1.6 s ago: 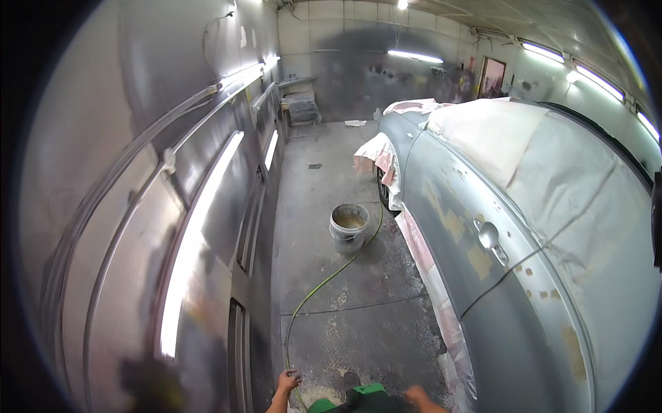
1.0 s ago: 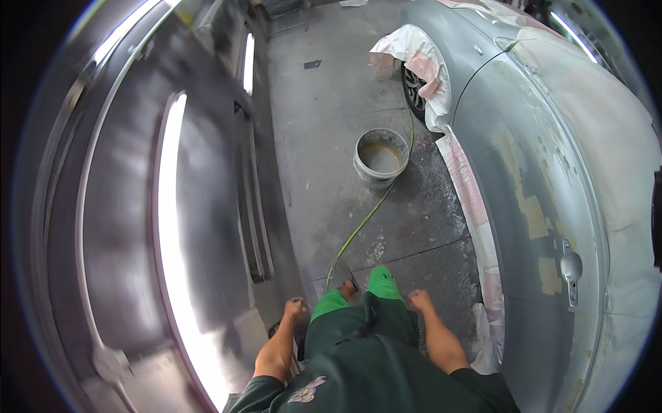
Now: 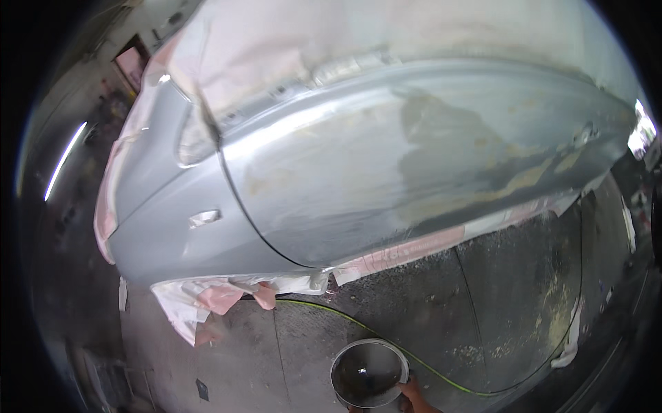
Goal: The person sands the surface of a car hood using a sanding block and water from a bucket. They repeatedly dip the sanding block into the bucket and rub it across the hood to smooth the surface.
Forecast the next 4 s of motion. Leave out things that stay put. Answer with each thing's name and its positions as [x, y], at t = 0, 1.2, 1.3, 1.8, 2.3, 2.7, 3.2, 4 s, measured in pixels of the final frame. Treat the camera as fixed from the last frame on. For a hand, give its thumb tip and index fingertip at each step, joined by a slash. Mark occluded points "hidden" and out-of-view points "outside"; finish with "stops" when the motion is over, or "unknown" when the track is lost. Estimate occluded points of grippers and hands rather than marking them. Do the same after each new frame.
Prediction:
grey plastic bucket: [369, 373] [432, 353] [434, 352] [438, 345] stops
blue sanding block: hidden [444, 352] [444, 352] [438, 357] [431, 361] [445, 350] [432, 345] [436, 339]
left hand: outside [383, 352]/[371, 339] [385, 352]/[373, 338] [385, 339]/[383, 326] [408, 346]/[408, 340] [422, 342]/[419, 345] [422, 339]/[421, 340] [414, 333]/[422, 339]
right hand: [395, 387]/[408, 375] [456, 369]/[461, 363] [458, 368]/[464, 361] [422, 364]/[427, 356] [430, 346]/[429, 351] [451, 346]/[451, 344] [425, 351]/[431, 346] [428, 345]/[433, 344]

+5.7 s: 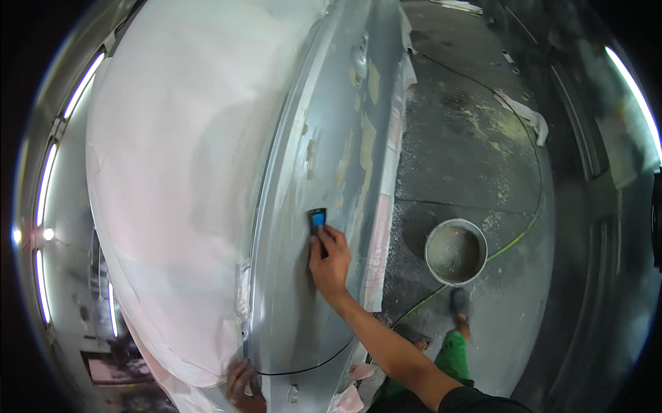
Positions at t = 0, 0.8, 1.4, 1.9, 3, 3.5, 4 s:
blue sanding block: [319, 223] [340, 191] [337, 183] [312, 212] [310, 165] [299, 190] [329, 151]
dark sandpaper sheet: [317, 220] [335, 194] [333, 185] [309, 210] [307, 163] [296, 188] [326, 152]
left hand: [250, 373]/[248, 365] [237, 387]/[238, 384] [263, 347]/[268, 340] [271, 322]/[273, 307] [282, 326]/[281, 311] [282, 328]/[282, 312] [287, 328]/[286, 311]
right hand: [319, 230]/[324, 221] [332, 219]/[334, 210] [336, 206]/[335, 199] [323, 216]/[323, 206] [308, 183]/[313, 172] [307, 195]/[306, 186] [316, 168]/[323, 163]

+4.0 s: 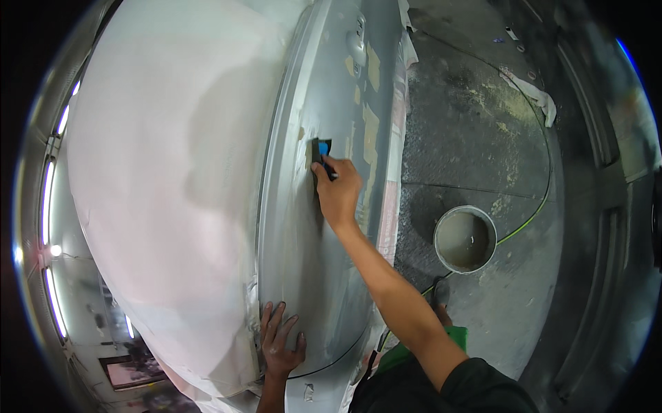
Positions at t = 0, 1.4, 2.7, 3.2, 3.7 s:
blue sanding block: [324, 152] [322, 165] hidden [393, 223] [349, 182]
dark sandpaper sheet: [321, 153] [318, 169] hidden [392, 224] [346, 184]
left hand: [297, 335]/[294, 320] [302, 335]/[297, 320] [266, 309]/[225, 294] [284, 334]/[264, 310] [294, 318]/[281, 295]
right hand: [311, 172]/[318, 165] [323, 194]/[316, 175] [468, 249]/[470, 247] [396, 231]/[398, 222] [342, 198]/[345, 191]

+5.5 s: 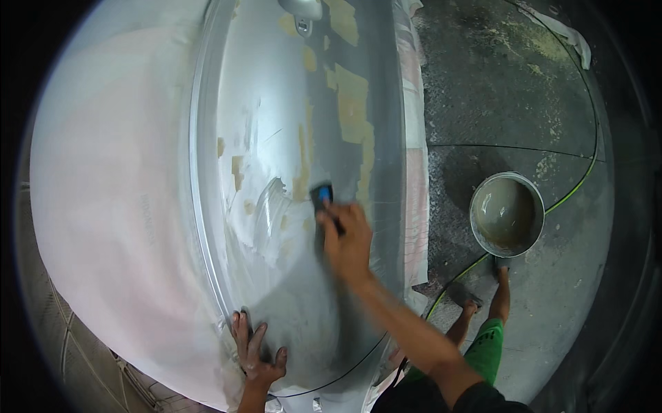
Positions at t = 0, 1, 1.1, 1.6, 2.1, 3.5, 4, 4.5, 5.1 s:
blue sanding block: [325, 195] [312, 185] [310, 199] [281, 248] [286, 196] [294, 162] [304, 197] [312, 112] [302, 153]
dark sandpaper sheet: [321, 197] [307, 187] [306, 200] [276, 249] [282, 197] [289, 165] [299, 197] [308, 115] [296, 154]
right hand: [322, 218]/[325, 206] [314, 216]/[311, 200] [313, 223]/[309, 208] [299, 265]/[283, 250] [299, 226]/[280, 205] [302, 190]/[296, 173] [315, 210]/[305, 195] [318, 137]/[313, 120] [306, 171]/[303, 157]

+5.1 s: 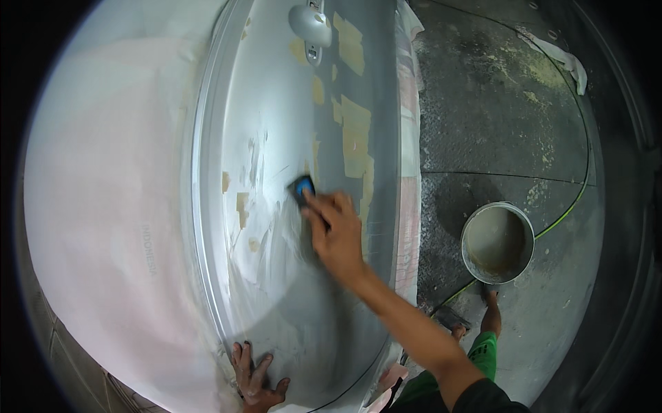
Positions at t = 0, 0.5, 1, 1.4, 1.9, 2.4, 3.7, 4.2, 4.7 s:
blue sanding block: [305, 190] [335, 104] [481, 223] [460, 211] [338, 150] [330, 166] [342, 133] [344, 188] [347, 136]
dark sandpaper sheet: [300, 191] [331, 107] [481, 223] [459, 211] [332, 149] [325, 165] [338, 133] [338, 187] [343, 135]
left hand: [287, 377]/[266, 355] [284, 367]/[260, 344] [270, 411]/outside [274, 386]/[239, 374] [285, 372]/[261, 358] [288, 381]/[258, 364] [291, 382]/[262, 365] stops
right hand: [309, 209]/[306, 194] [338, 121]/[337, 107] [471, 235]/[473, 241] [506, 263]/[511, 263] [350, 174]/[339, 146] [351, 171]/[336, 152] [354, 161]/[349, 139] [345, 199]/[346, 181] [347, 159]/[351, 138]

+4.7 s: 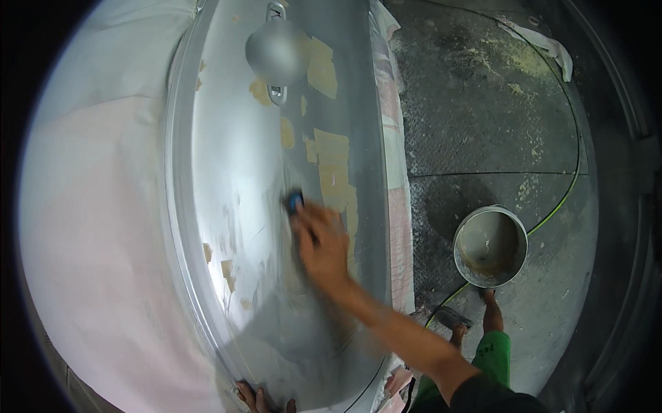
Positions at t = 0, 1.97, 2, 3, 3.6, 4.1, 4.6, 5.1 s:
blue sanding block: [296, 203] [290, 119] [289, 139] [338, 115] hidden hidden [244, 293] [235, 208]
dark sandpaper sheet: [293, 203] [286, 121] [285, 141] [335, 115] hidden hidden [241, 293] [231, 211]
left hand: [291, 397]/[262, 384] [298, 396]/[269, 382] [298, 395]/[269, 381] [297, 399]/[268, 387] [284, 401]/[244, 397] [298, 406]/[258, 385] [307, 393]/[275, 376] [312, 391]/[280, 373]
right hand: [299, 224]/[300, 204] [286, 145]/[293, 134] [286, 153]/[293, 142] [335, 121]/[339, 113] [489, 246]/[495, 245] [451, 266]/[451, 258] [261, 302]/[247, 296] [254, 233]/[242, 225]

